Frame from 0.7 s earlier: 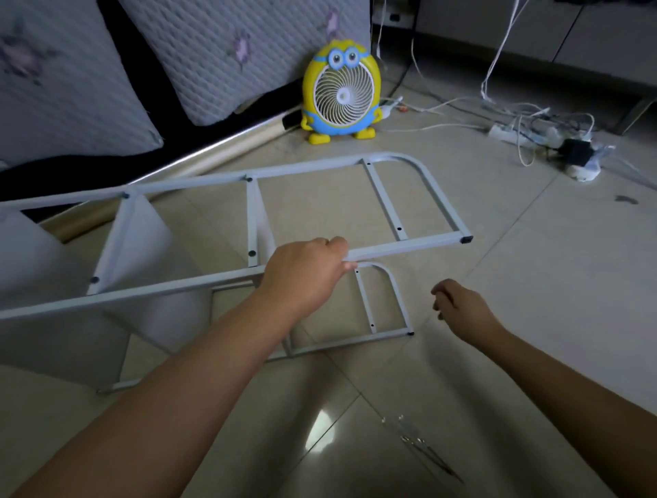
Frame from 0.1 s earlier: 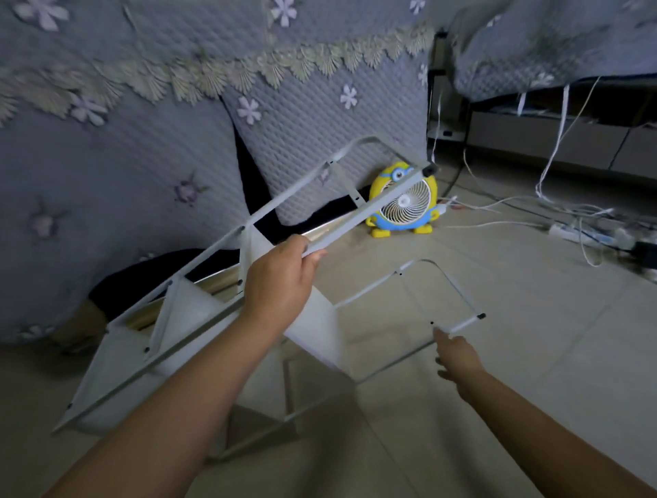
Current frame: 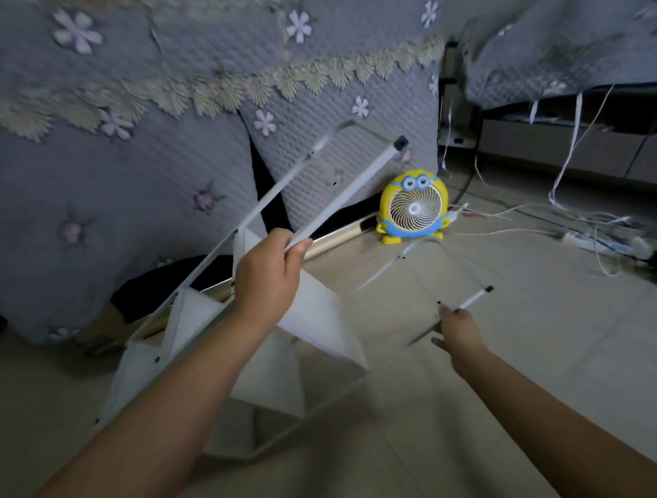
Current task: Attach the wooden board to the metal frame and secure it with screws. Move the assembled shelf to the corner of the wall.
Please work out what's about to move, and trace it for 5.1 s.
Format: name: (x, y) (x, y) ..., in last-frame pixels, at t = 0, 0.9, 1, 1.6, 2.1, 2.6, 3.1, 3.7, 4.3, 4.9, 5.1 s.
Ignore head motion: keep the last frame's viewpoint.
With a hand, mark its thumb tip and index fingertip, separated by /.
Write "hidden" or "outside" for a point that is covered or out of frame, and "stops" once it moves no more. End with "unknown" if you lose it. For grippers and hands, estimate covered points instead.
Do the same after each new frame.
white three-tier metal shelf: (287, 334) (312, 316) (310, 322) (298, 352) (291, 352) (267, 285) (249, 212) (282, 184) (400, 101) outside outside
left hand: (305, 237)/(291, 256) (191, 264)/(199, 277) (189, 265)/(194, 281) (152, 318)/(161, 326) (130, 279)/(151, 281) (105, 218)/(119, 244) (134, 216)/(141, 239) (172, 183)/(169, 214) (317, 84)/(307, 116) outside outside
right hand: (441, 306)/(437, 317) (431, 182)/(427, 180) (431, 188)/(432, 189) (415, 228)/(414, 220) (412, 184)/(421, 204) (409, 161)/(411, 162) (419, 151)/(419, 172) (429, 134)/(443, 153) (636, 89)/(649, 71) unknown

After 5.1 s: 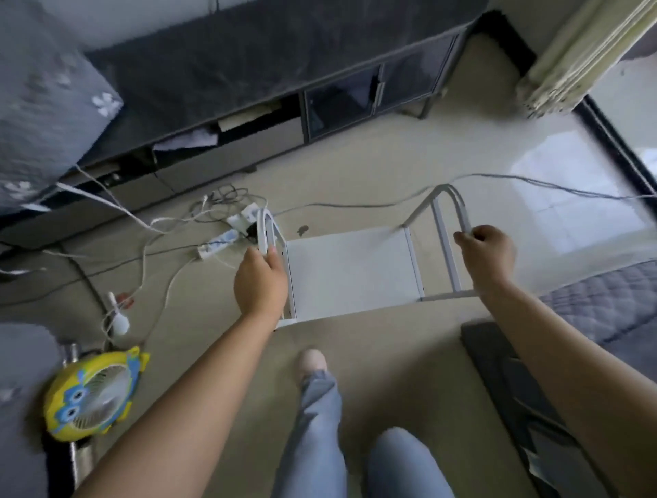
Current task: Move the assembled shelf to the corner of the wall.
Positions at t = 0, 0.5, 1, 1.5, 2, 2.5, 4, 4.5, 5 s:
white three-tier metal shelf: (352, 273) (466, 100) outside outside outside outside outside outside outside
left hand: (266, 242)/(264, 258) (403, 58)/(393, 80) outside outside outside outside outside outside outside
right hand: (458, 234)/(460, 246) (562, 93)/(570, 97) outside outside outside outside outside outside outside

